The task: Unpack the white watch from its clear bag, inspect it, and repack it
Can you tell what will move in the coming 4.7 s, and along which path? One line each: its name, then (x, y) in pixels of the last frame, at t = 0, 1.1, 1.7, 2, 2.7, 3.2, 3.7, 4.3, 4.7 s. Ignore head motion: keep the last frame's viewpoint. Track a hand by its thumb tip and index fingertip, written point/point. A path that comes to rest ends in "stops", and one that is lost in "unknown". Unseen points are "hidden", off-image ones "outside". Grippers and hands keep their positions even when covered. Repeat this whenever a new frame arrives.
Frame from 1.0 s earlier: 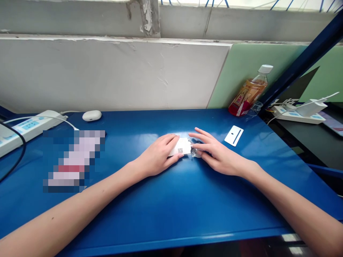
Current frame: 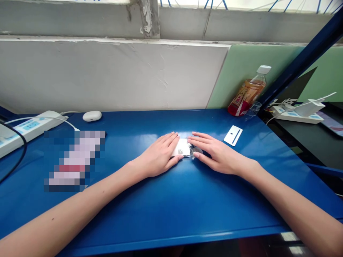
clear plastic bag with white label: (183, 148) (183, 148) (183, 148) (183, 148) (187, 148) (192, 145) (196, 154) (193, 155) (189, 152)
left hand: (183, 157)/(181, 140) (184, 156)/(181, 139) (184, 156)/(183, 141) (184, 156)/(183, 140) (183, 156)/(187, 140) (171, 144)/(179, 131) (185, 162)/(186, 132) (186, 176)/(188, 141) (185, 169)/(185, 137)
right hand: (195, 156)/(186, 143) (189, 167)/(183, 143) (188, 169)/(183, 143) (188, 166)/(182, 142) (200, 143)/(193, 143) (207, 136)/(204, 136) (201, 135)/(198, 136) (197, 144)/(192, 136) (197, 168)/(191, 136)

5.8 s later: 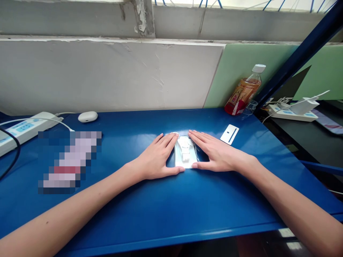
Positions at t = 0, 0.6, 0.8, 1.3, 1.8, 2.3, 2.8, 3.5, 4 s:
clear plastic bag with white label: (185, 152) (185, 152) (185, 152) (184, 151) (180, 146) (180, 147) stops
left hand: (185, 170)/(182, 137) (185, 170)/(182, 136) (184, 170)/(181, 136) (179, 164)/(181, 135) (172, 144)/(172, 137) (178, 156)/(174, 138) (177, 161)/(175, 136) (176, 163)/(175, 136) (176, 164)/(175, 137)
right hand: (192, 169)/(187, 135) (192, 168)/(188, 135) (192, 168)/(188, 135) (192, 152)/(191, 136) (194, 152)/(198, 154) (193, 158)/(189, 136) (193, 158)/(188, 132) (197, 162)/(190, 132) (198, 161)/(190, 134)

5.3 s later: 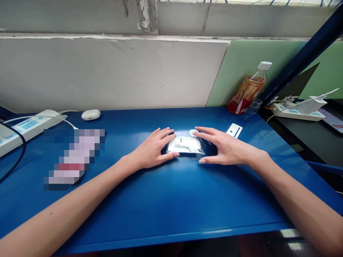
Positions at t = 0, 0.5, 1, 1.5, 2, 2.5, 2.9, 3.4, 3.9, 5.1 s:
left hand: (178, 155)/(177, 136) (173, 144)/(175, 134) (177, 156)/(179, 131) (178, 155)/(179, 137) (179, 156)/(179, 138) (181, 160)/(177, 137) (180, 160)/(176, 139) (175, 156)/(180, 137) stops
right hand: (201, 162)/(193, 134) (202, 142)/(196, 138) (199, 139)/(194, 136) (196, 160)/(190, 137) (195, 161)/(189, 137) (196, 159)/(190, 136) (196, 160)/(189, 138) (194, 158)/(190, 133) (196, 148)/(189, 137) (200, 143)/(189, 136)

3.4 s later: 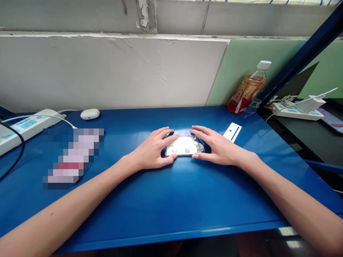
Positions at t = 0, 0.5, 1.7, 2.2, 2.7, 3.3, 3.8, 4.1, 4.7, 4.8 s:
white wristwatch: hidden hidden hidden hidden hidden (193, 144) (195, 142) (196, 143) (200, 142) (201, 142)
right hand: (193, 157)/(189, 132) (195, 147)/(189, 136) (199, 142)/(189, 135) (204, 138)/(194, 132) (199, 143)/(192, 143) (191, 148)/(187, 142) (201, 145)/(198, 142) (200, 148)/(196, 139) (202, 149)/(198, 143) (203, 148)/(199, 143)

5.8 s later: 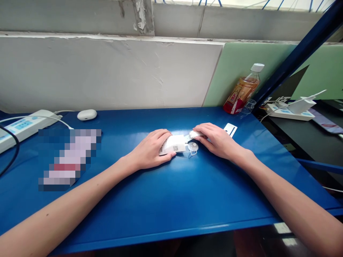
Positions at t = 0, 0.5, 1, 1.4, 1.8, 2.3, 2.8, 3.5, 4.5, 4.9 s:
white wristwatch: (195, 134) (200, 131) (214, 116) (197, 138) (200, 134) (196, 141) (185, 133) (188, 134) (189, 133) (191, 131)
clear plastic bag with white label: (176, 145) (176, 145) (177, 147) (166, 141) stops
left hand: (175, 154)/(174, 138) (174, 155)/(173, 137) (173, 155)/(175, 130) (193, 148)/(194, 131) (189, 139)/(194, 140) (202, 146)/(213, 157) (190, 138)/(203, 147) (192, 140)/(206, 150) (193, 140)/(205, 150) (195, 139)/(204, 147)
right hand: (195, 139)/(192, 135) (205, 127)/(200, 128) (219, 114)/(213, 118) (199, 136)/(195, 140) (201, 143)/(198, 131) (197, 116)/(183, 123) (183, 108)/(165, 114) (192, 106)/(170, 113) (193, 105)/(171, 116) (194, 104)/(172, 114)

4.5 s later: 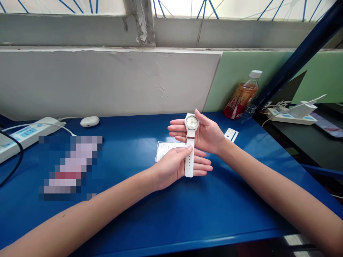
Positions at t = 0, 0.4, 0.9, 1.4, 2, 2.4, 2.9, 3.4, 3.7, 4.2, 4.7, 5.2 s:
left hand: (194, 146)/(206, 156) (196, 146)/(206, 153) (194, 147)/(207, 154) (193, 145)/(206, 153) (192, 143)/(202, 147) (198, 148)/(208, 157) (197, 150)/(206, 150) (196, 148)/(207, 152) (197, 147)/(206, 152) (196, 147)/(205, 151) (198, 148)/(205, 152) (199, 148)/(207, 155)
right hand: (193, 112)/(172, 123) (195, 110)/(173, 121) (192, 114)/(172, 122) (192, 117)/(173, 122) (191, 108)/(189, 116) (185, 124)/(176, 118) (190, 113)/(174, 121) (185, 127)/(174, 121) (185, 127)/(175, 120) (192, 110)/(176, 121) (195, 108)/(176, 121) (196, 107)/(176, 123)

